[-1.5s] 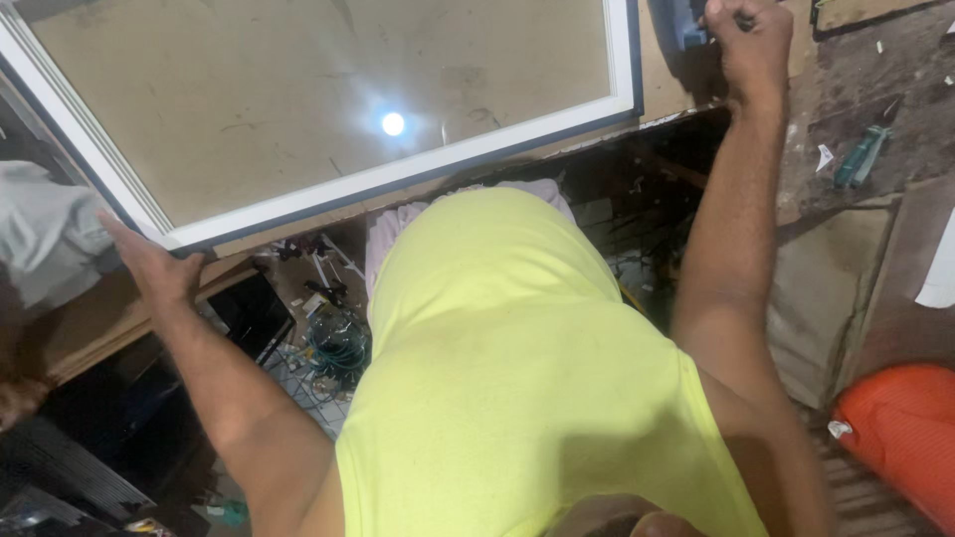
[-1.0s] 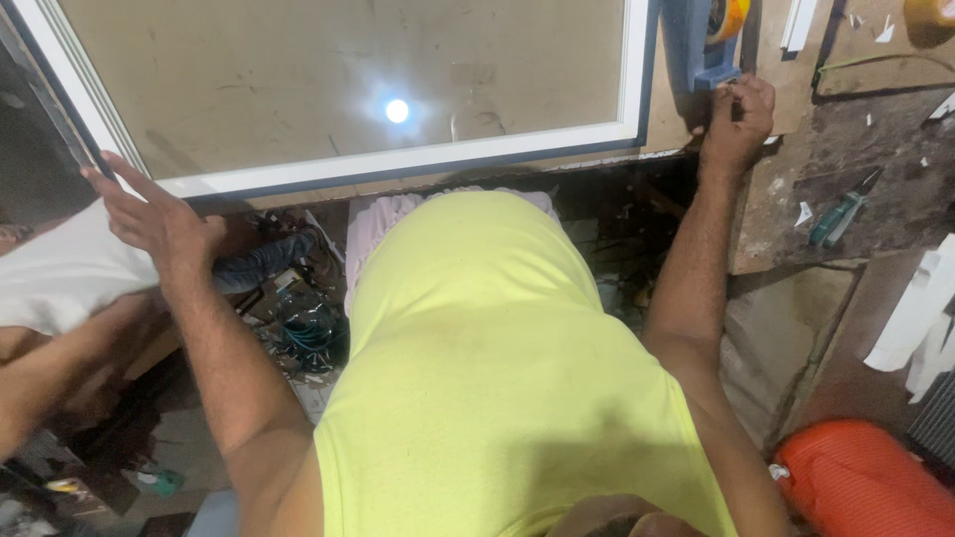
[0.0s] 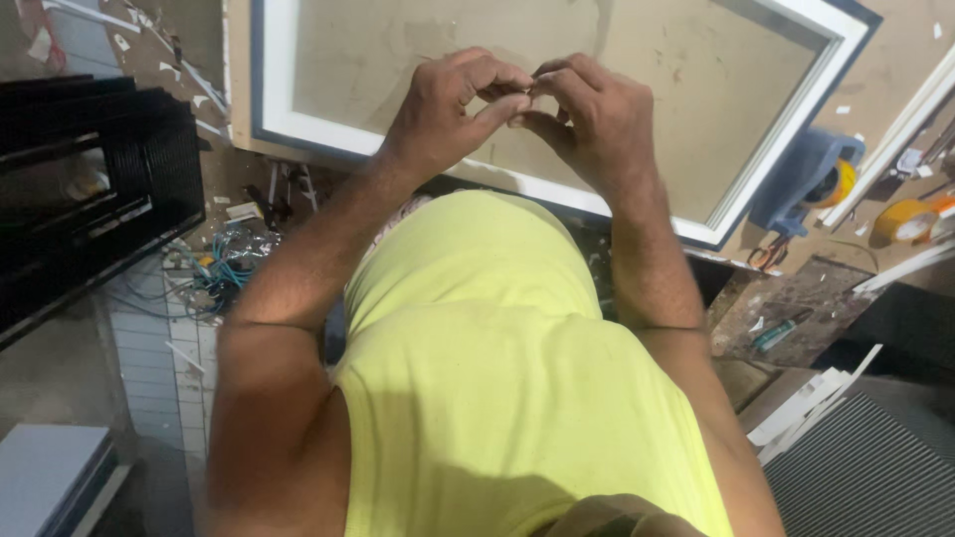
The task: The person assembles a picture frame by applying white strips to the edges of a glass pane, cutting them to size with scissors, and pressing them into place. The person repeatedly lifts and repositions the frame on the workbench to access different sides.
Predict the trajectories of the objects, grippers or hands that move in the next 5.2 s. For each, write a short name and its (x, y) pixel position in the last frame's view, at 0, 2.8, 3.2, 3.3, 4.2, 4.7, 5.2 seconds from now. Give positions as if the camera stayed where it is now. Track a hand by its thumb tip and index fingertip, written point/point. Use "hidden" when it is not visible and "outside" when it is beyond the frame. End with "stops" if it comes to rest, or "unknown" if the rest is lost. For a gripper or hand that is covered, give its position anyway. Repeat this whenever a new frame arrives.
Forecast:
white-bordered glass picture frame: (552, 90) (582, 70) (579, 80) (549, 89) (572, 99) (544, 120) (544, 120)
left hand: (526, 104)/(524, 81) outside outside outside (337, 117)/(284, 102) (192, 202)/(127, 205) (117, 309)/(45, 331)

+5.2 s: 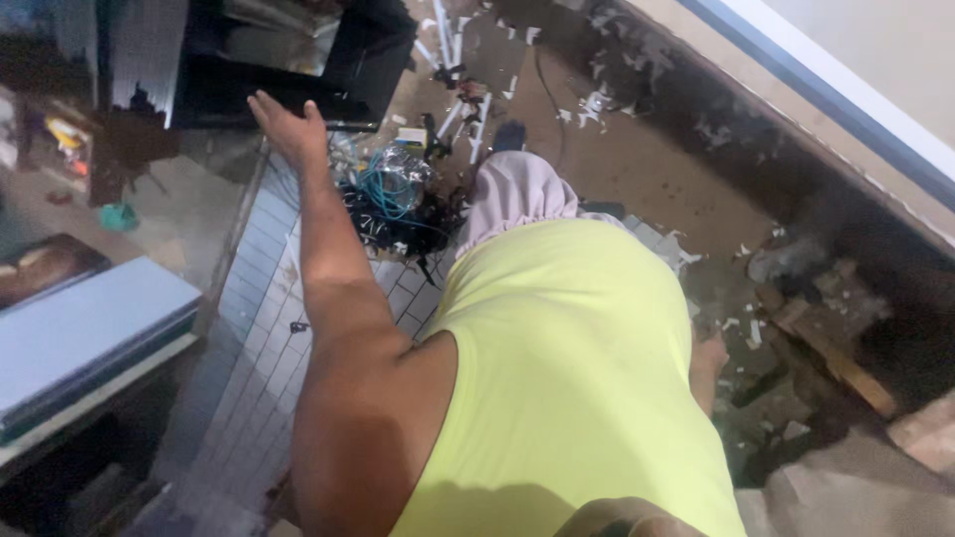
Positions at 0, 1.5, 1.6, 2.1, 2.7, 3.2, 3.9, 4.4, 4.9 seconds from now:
dark gray outer frame: hidden (325, 9) outside outside outside (919, 4) (841, 28) outside outside
left hand: (309, 98)/(250, 84) (320, 62)/(319, 67) (332, 38)/(335, 40) (462, 26)/outside outside outside outside (569, 148)/(540, 100) (514, 340)/(500, 342)
right hand: (677, 310)/(706, 310) (570, 178)/(595, 158) (520, 136)/(547, 106) (496, 54)/(522, 48) outside outside outside (876, 266)/(910, 286) (774, 196)/(800, 177)

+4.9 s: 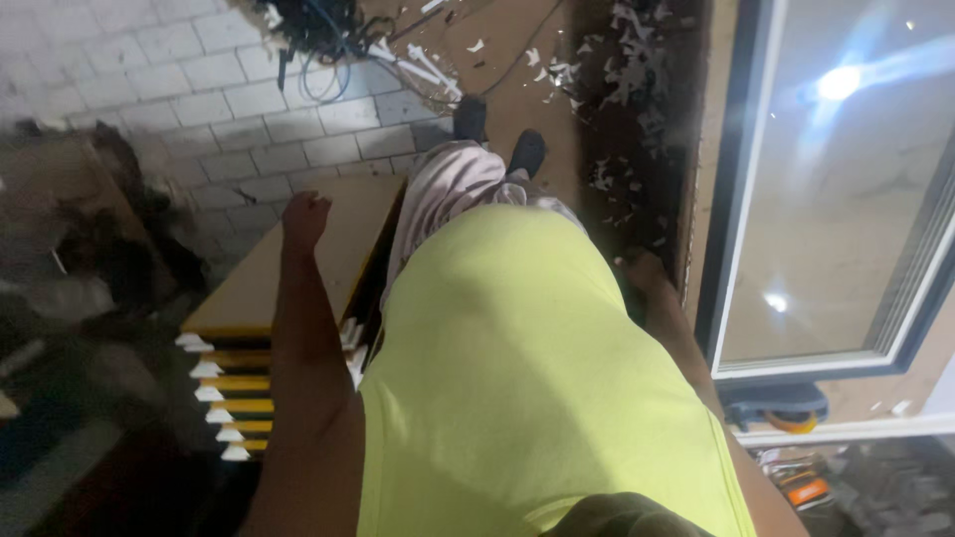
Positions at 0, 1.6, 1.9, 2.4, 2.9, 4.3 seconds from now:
left hand: (339, 194)/(322, 187) (185, 291)/(198, 299) (173, 329)/(195, 330) (171, 422)/(185, 419) (106, 460)/(117, 455) outside
right hand: (619, 236)/(641, 236) outside outside (64, 367)/(63, 366) outside outside

